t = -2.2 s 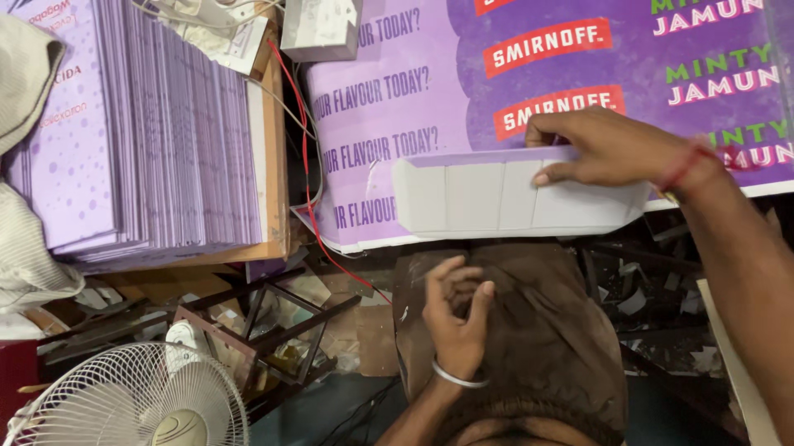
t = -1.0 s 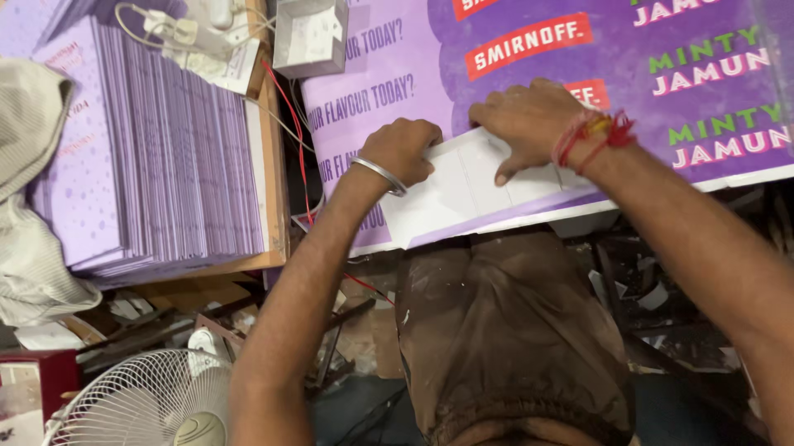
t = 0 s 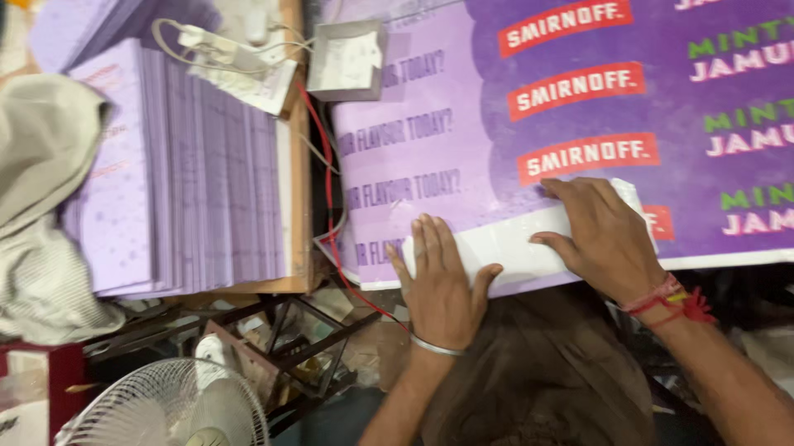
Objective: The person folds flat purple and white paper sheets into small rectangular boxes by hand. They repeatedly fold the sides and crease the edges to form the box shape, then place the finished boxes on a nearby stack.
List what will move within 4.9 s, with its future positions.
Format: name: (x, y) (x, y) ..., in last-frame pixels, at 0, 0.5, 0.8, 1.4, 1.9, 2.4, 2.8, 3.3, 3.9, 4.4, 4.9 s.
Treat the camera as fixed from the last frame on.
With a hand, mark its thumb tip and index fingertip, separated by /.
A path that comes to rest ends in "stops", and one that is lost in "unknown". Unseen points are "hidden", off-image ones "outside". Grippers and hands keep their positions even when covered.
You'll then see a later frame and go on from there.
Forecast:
left hand: (505, 263)/(437, 216) (517, 293)/(448, 233) (523, 265)/(447, 209) (509, 297)/(439, 236) (459, 316)/(423, 277) (487, 234)/(452, 179) (483, 183)/(465, 116) (485, 186)/(468, 103) (485, 181)/(486, 92) (480, 183)/(490, 96) (481, 184)/(484, 91)
right hand: (531, 235)/(544, 180) (545, 214)/(525, 187) (546, 217)/(529, 186) (544, 220)/(533, 191) (546, 219)/(540, 189) (565, 202)/(568, 192) (544, 190)/(560, 172) (544, 198)/(567, 156) (543, 193)/(568, 148) (541, 188)/(575, 143) (543, 189)/(578, 146)

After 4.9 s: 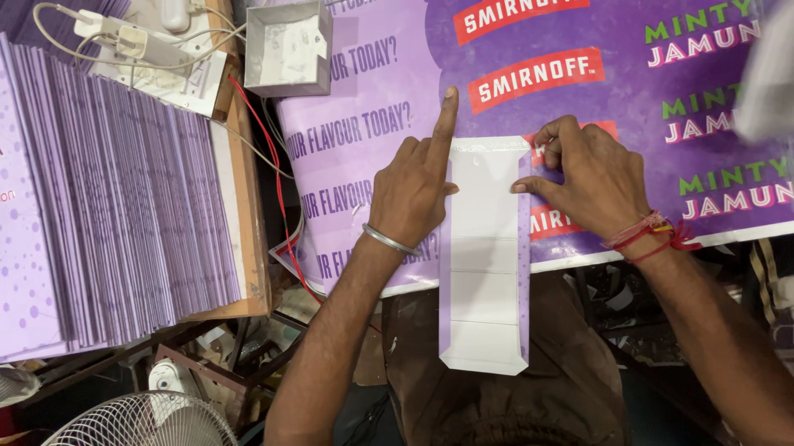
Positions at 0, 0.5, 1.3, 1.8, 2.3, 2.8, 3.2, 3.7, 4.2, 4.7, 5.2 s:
purple and white paper box sheet: (485, 255) (487, 261) (477, 287) (467, 303) (474, 309) (474, 244) (463, 265) (458, 256) (454, 258) (447, 273) (468, 274)
left hand: (451, 190)/(445, 97) (462, 199)/(425, 135) (446, 215)/(445, 176) (508, 257)/(467, 178) (465, 351)/(420, 285) (510, 253)/(489, 173) (432, 255)/(408, 233) (425, 270)/(405, 267) (425, 250)/(400, 256) (415, 205)/(406, 201) (405, 162)/(402, 153)
right hand: (516, 190)/(547, 143) (516, 195)/(546, 154) (511, 222)/(503, 182) (513, 222)/(505, 215) (513, 234)/(519, 184) (540, 300)/(541, 280) (493, 254)/(496, 222) (454, 259)/(442, 221) (460, 257)/(444, 222) (478, 264)/(453, 251) (483, 262)/(470, 258)

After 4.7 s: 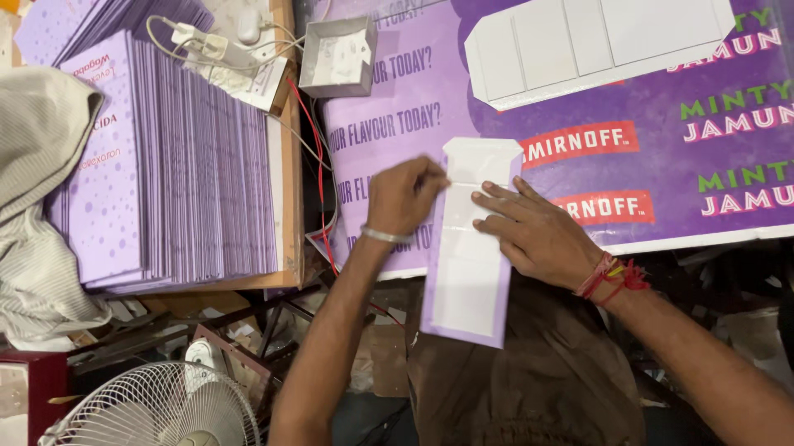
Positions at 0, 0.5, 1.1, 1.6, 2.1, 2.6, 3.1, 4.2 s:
purple and white paper box sheet: (471, 242) (491, 246) (491, 233) (492, 235) (494, 236) (507, 239) (510, 266) (498, 261)
left hand: (449, 177)/(441, 174) (443, 141)/(441, 134) (453, 185)/(436, 121) (456, 190)/(431, 117) (459, 188)/(453, 108) (471, 197)/(470, 175) (472, 199)/(461, 192) (457, 344)/(451, 334)
right hand: (501, 237)/(479, 222) (505, 236)/(494, 231) (515, 185)/(526, 142) (514, 187)/(529, 141) (516, 190)/(530, 144) (515, 198)/(512, 135) (507, 200)/(510, 186) (504, 234)/(507, 185)

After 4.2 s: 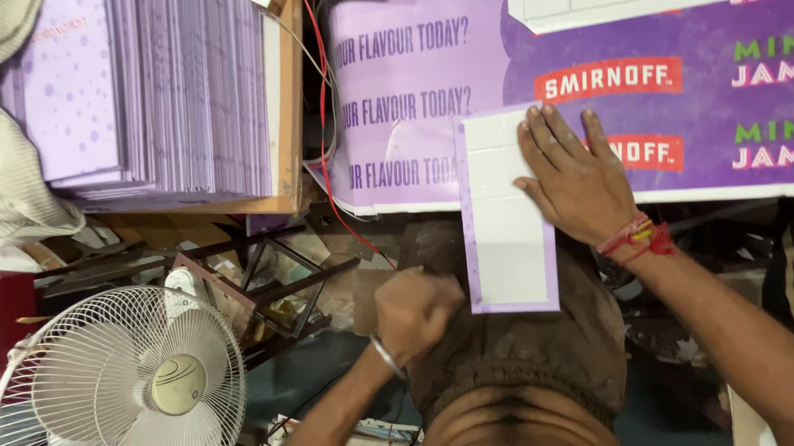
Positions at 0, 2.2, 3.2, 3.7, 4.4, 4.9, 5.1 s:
purple and white paper box sheet: (602, 9) (602, 9) (582, 208) (535, 160) (535, 162) (542, 160) (542, 154)
left hand: (461, 295)/(455, 285) (505, 84)/(481, 82) (519, 197)/(519, 134) (474, 138)/(476, 114) (472, 122)/(478, 93) (496, 142)/(498, 91) (517, 150)/(493, 106)

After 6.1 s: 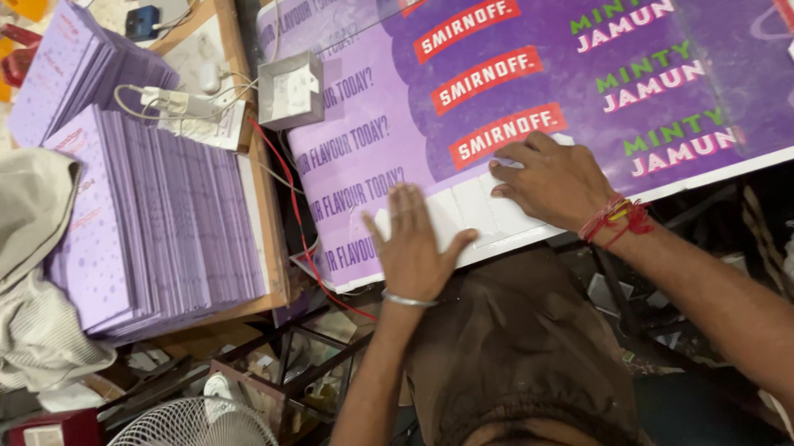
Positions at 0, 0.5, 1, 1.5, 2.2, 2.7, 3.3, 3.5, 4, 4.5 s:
purple and white paper box sheet: (478, 213) (482, 215) (470, 208) (477, 232) (449, 221) (455, 224) (448, 227) (442, 222) (437, 203) (440, 213)
left hand: (478, 232)/(413, 187) (418, 290)/(382, 271) (404, 262)/(394, 250) (423, 229)/(422, 205) (406, 223)/(404, 190) (465, 243)/(402, 202) (509, 246)/(434, 197) (486, 240)/(420, 196) (466, 295)/(421, 231) (413, 205)/(364, 161)
right hand: (498, 195)/(497, 173) (468, 215)/(464, 173) (525, 189)/(524, 145) (496, 225)/(480, 182) (476, 196)/(468, 176) (493, 197)/(473, 187) (484, 195)/(473, 177) (481, 202)/(471, 185) (482, 218)/(487, 204) (452, 184)/(439, 152)

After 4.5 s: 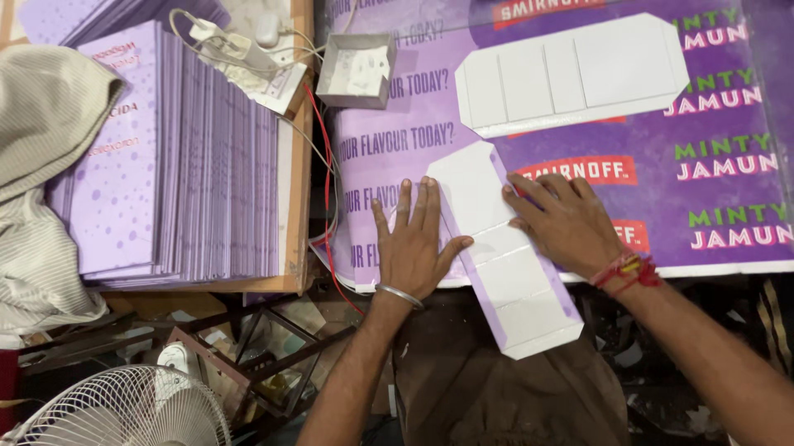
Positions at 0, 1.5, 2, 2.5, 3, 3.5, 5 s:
purple and white paper box sheet: (502, 250) (506, 276) (510, 284) (506, 277) (508, 293) (509, 304) (512, 256)
left hand: (472, 236)/(428, 180) (473, 230)/(446, 154) (481, 224)/(435, 172) (474, 231)/(464, 195) (475, 235)/(461, 211) (497, 262)/(458, 188) (520, 265)/(491, 212)
right hand: (516, 223)/(510, 188) (524, 207)/(533, 184) (524, 208)/(534, 185) (520, 221)/(525, 188) (519, 223)/(521, 205) (524, 238)/(518, 209) (536, 253)/(541, 237)

